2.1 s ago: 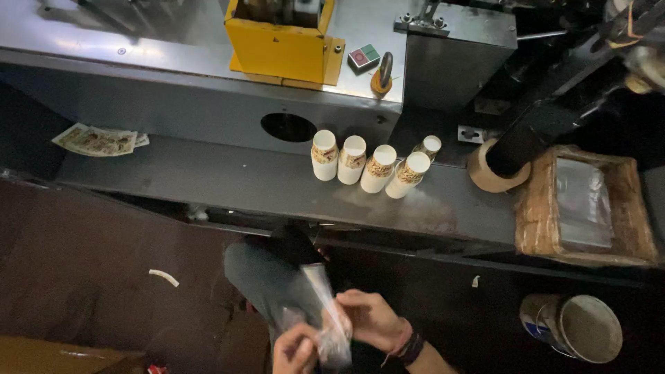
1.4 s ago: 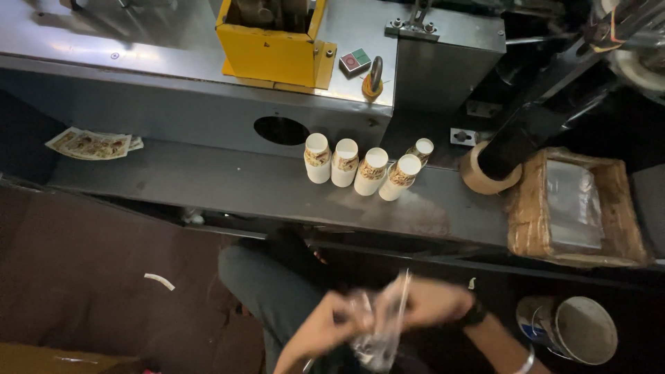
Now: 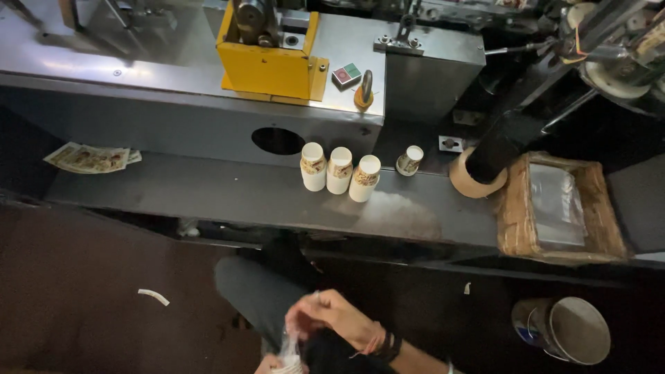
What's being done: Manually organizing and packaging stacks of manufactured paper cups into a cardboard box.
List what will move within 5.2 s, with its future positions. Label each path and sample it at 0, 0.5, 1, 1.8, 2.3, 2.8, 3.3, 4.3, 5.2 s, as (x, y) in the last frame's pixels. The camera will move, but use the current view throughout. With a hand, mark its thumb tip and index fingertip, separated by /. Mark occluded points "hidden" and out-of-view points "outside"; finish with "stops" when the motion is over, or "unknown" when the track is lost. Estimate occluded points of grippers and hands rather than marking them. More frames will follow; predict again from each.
clear plastic sleeve: hidden hidden (272, 345) (305, 329) (300, 357) (305, 357) (345, 368) (333, 318) (293, 368)
stack of paper cups: (364, 179) (364, 179) (364, 179) (364, 179) (364, 179) (364, 179) (364, 179) (331, 323) (293, 370)
right hand: (297, 317)/(288, 330) (298, 332)/(289, 321) (285, 352)/(281, 336) (300, 321)/(296, 298) (300, 318)/(290, 321) (314, 329)/(321, 344) (353, 373)/(354, 373) (352, 277)/(346, 286) (295, 371)/(290, 346)

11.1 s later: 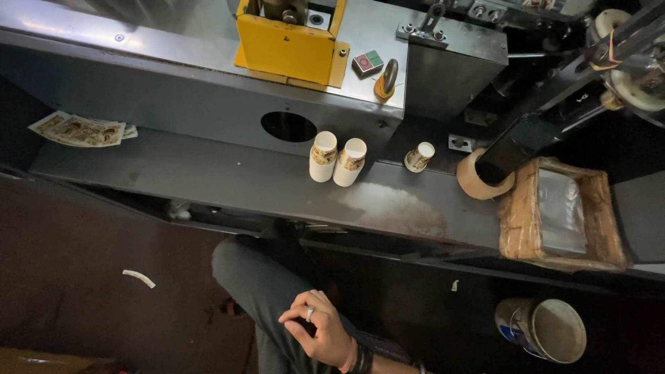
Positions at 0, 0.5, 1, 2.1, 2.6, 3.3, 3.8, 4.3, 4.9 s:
long stack of paper cups: hidden hidden hidden outside outside (329, 279) (367, 272) (338, 281) (332, 278)
stack of paper cups: hidden hidden hidden hidden hidden hidden hidden (408, 182) (373, 180)
right hand: (286, 323)/(285, 324) (285, 324)/(285, 326) (288, 322)/(286, 322) outside (640, 84)/outside (394, 292)/(415, 245) (374, 256)/(372, 228) (378, 214)/(396, 191) (359, 197)/(380, 174)

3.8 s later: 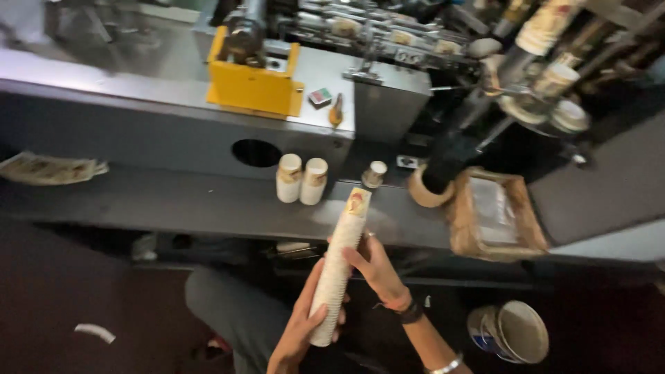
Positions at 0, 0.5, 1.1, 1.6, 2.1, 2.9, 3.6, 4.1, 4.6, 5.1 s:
long stack of paper cups: (340, 267) (314, 282) (309, 280) (306, 279) (304, 278) (306, 277) (303, 280) (304, 279) (330, 285) (328, 265)
stack of paper cups: hidden (367, 188) (338, 190) (335, 191) (334, 197) (334, 197) (335, 192) (335, 189) stops
short stack of paper cups: hidden hidden hidden hidden (375, 184) (357, 203) (339, 172) hidden hidden hidden
left hand: (324, 303)/(321, 260) (311, 286)/(314, 255) (304, 284)/(304, 254) (301, 283)/(300, 254) (300, 282)/(298, 253) (301, 282)/(297, 255) (299, 284)/(294, 257) (299, 282)/(296, 254) (308, 282)/(328, 275) (300, 276)/(325, 268)
right hand: (344, 250)/(341, 229) (344, 217)/(358, 197) (327, 205)/(344, 184) (329, 195)/(341, 182) (357, 200)/(368, 185) (346, 212)/(360, 197) (329, 196)/(347, 175) (329, 211)/(345, 193) (337, 261)/(336, 239) (318, 284)/(325, 264)

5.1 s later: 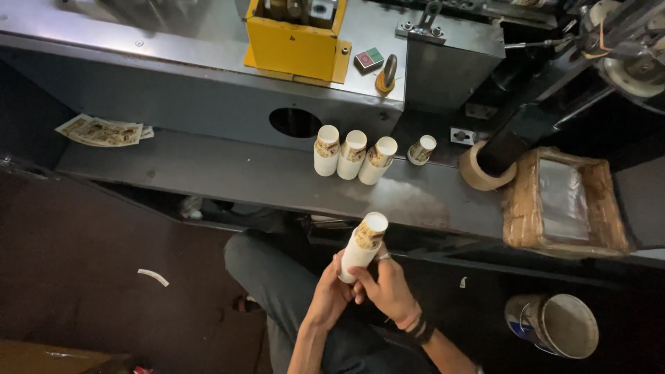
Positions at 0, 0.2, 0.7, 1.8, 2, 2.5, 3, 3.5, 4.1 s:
long stack of paper cups: (363, 247) (399, 214) (401, 171) stops
short stack of paper cups: hidden (354, 258) (353, 257) (430, 147) (432, 149) (432, 149) (432, 149) hidden hidden
small stack of paper cups: (421, 150) (421, 150) (421, 150) (421, 150) (421, 150) (421, 150) (421, 150) (421, 150) (421, 169)
short stack of paper cups: hidden hidden hidden outside outside outside (566, 84) (444, 141) (436, 150)
right hand: (351, 266)/(359, 245) (376, 239)/(385, 220) (387, 192)/(405, 175) (416, 167)/(449, 135) (432, 178)/(468, 140) outside unknown

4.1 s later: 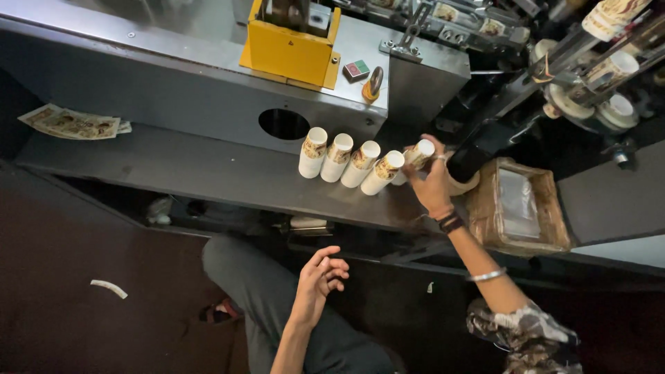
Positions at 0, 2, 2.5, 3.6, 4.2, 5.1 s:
small stack of paper cups: (403, 172) (394, 199) stops
short stack of paper cups: (418, 155) (404, 186) stops
short stack of paper cups: hidden hidden (422, 175) (437, 168) (456, 176) (413, 165)
right hand: (401, 166)/(424, 138) (542, 64)/(552, 52) (406, 191)/(419, 156) (420, 180)/(438, 152) (438, 186)/(465, 167) (395, 199)/(408, 188)

